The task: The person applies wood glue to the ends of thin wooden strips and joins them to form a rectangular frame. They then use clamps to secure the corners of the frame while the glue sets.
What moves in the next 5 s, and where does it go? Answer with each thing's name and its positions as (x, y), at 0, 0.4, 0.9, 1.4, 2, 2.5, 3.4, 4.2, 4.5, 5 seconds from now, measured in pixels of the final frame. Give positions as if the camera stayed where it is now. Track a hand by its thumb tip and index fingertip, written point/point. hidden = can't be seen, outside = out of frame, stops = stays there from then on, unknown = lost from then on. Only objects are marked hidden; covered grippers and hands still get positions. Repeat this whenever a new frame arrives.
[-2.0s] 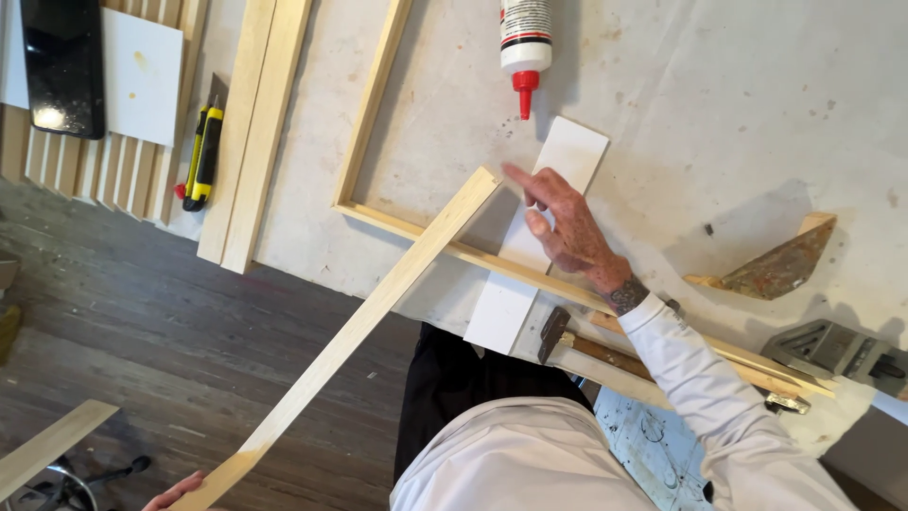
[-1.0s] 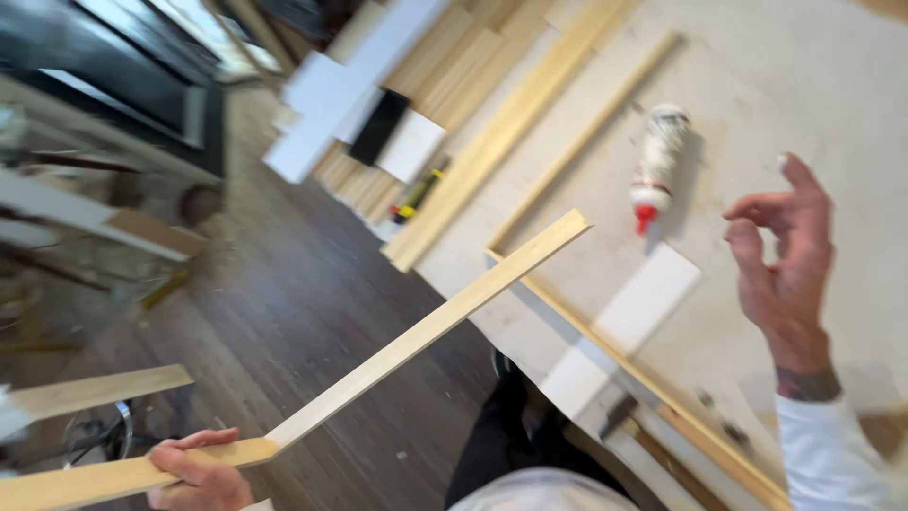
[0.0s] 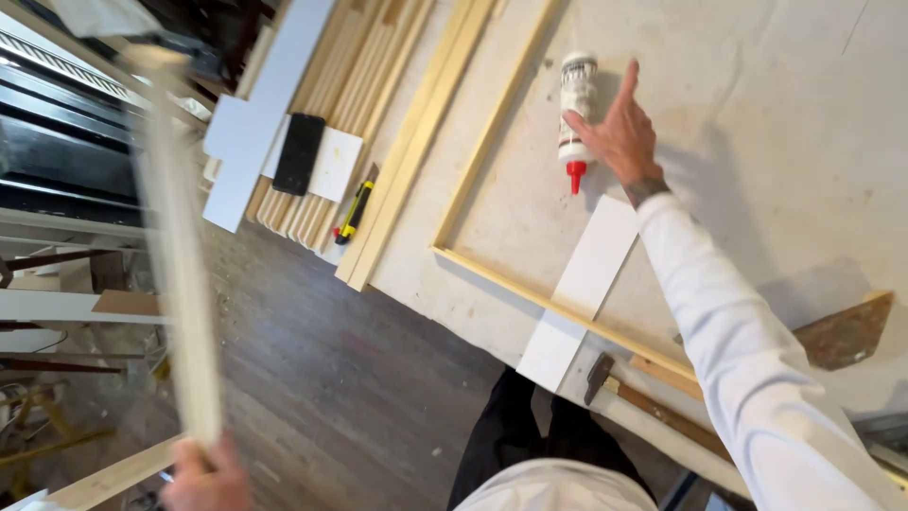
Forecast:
L-shaped wooden frame half: (184, 284) (431, 337) (469, 363) stops
white glue bottle with red nozzle: (576, 114) (595, 101) (597, 140) (593, 148) (594, 150) (589, 148) (591, 121) stops
left hand: (236, 429)/(229, 447) (389, 423)/(367, 431) (418, 436)/(392, 434) stops
right hand: (568, 114)/(633, 64) (585, 104)/(635, 72) (588, 123)/(597, 128) (577, 133)/(595, 128) (576, 135)/(596, 130) (571, 133)/(589, 128) (571, 96)/(611, 82) (581, 223)/(566, 210) (572, 245)/(551, 229) (577, 248)/(553, 233)

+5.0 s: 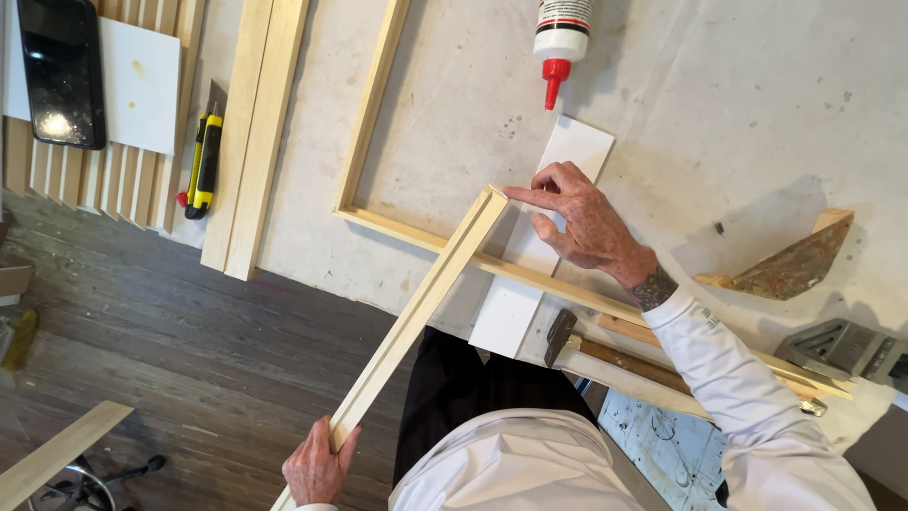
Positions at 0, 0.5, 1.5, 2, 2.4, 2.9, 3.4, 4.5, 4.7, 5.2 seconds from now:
right hand: (541, 214)/(506, 192) (540, 218)/(508, 192) (530, 211)/(499, 188) (524, 209)/(492, 181) (525, 209)/(491, 181) (532, 210)/(503, 189) (533, 209)/(506, 187) (536, 215)/(505, 189) stops

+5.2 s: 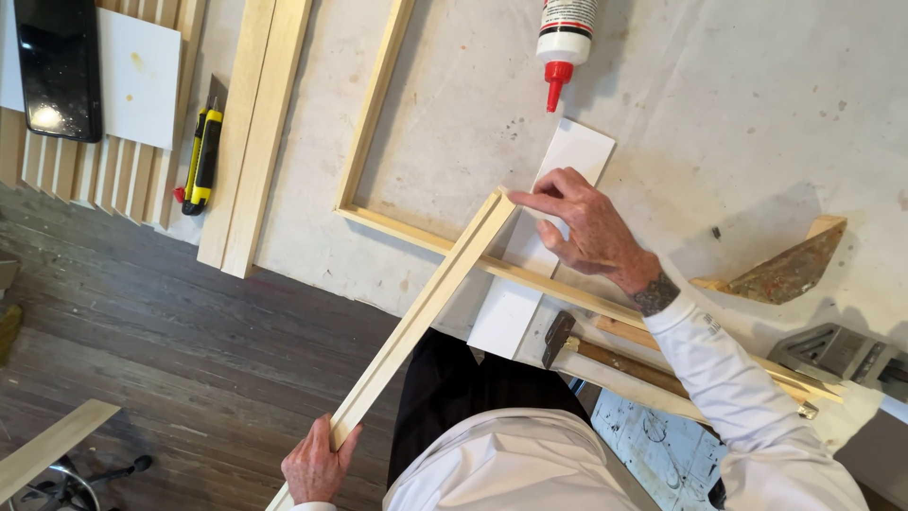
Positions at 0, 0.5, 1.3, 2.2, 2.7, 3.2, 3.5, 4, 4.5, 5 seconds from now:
right hand: (546, 218)/(517, 196) (536, 218)/(505, 190) (528, 229)/(497, 182) (522, 224)/(497, 190) stops

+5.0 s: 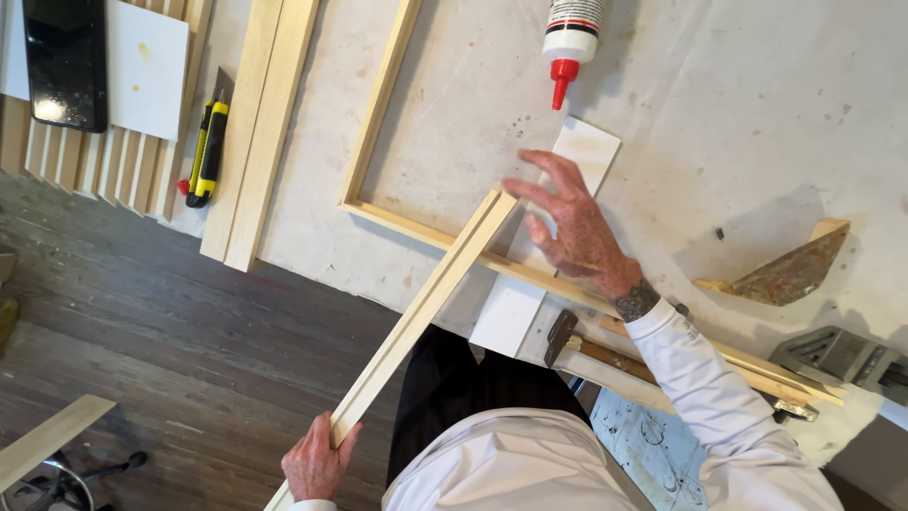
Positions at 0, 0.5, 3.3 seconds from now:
right hand: (528, 218)/(502, 184) (554, 208)/(517, 180) outside/(705, 352)

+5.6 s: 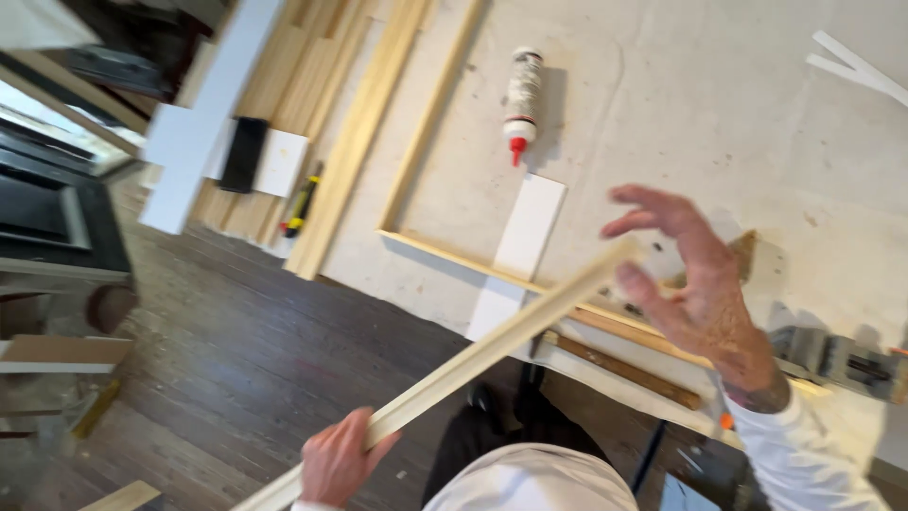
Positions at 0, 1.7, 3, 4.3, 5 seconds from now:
L-shaped wooden frame half: (454, 373) outside (799, 1) (792, 13) (900, 272)
left hand: (396, 431)/(365, 427) outside outside (723, 12)/(730, 11) (772, 58)/(790, 27)
right hand: (619, 262)/(624, 197) outside (899, 201)/outside (872, 201)/outside outside

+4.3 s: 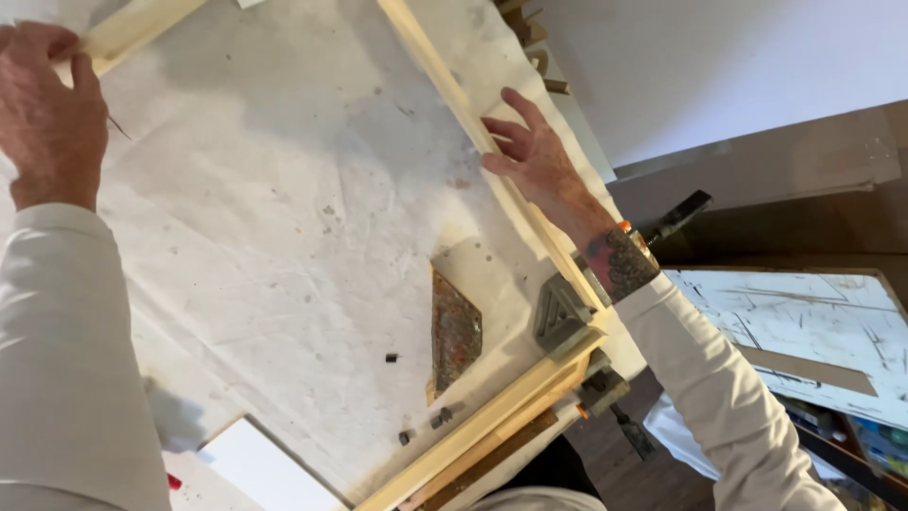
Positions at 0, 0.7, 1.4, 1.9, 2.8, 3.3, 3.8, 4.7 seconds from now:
L-shaped wooden frame half: (142, 21) (530, 204) stops
paint-stained triangular wooden block: (453, 331) (453, 331) (453, 331) (453, 331) (453, 331) (453, 331) (453, 331) (564, 310)
left hand: (82, 52)/(87, 43) (199, 238)/(151, 185) outside outside outside outside (481, 460)/(435, 421) (564, 353)/(530, 305)
right hand: (487, 163)/(509, 96) (774, 355)/(718, 322) (675, 366)/(626, 366) outside outside outside outside (742, 379)/(711, 407)

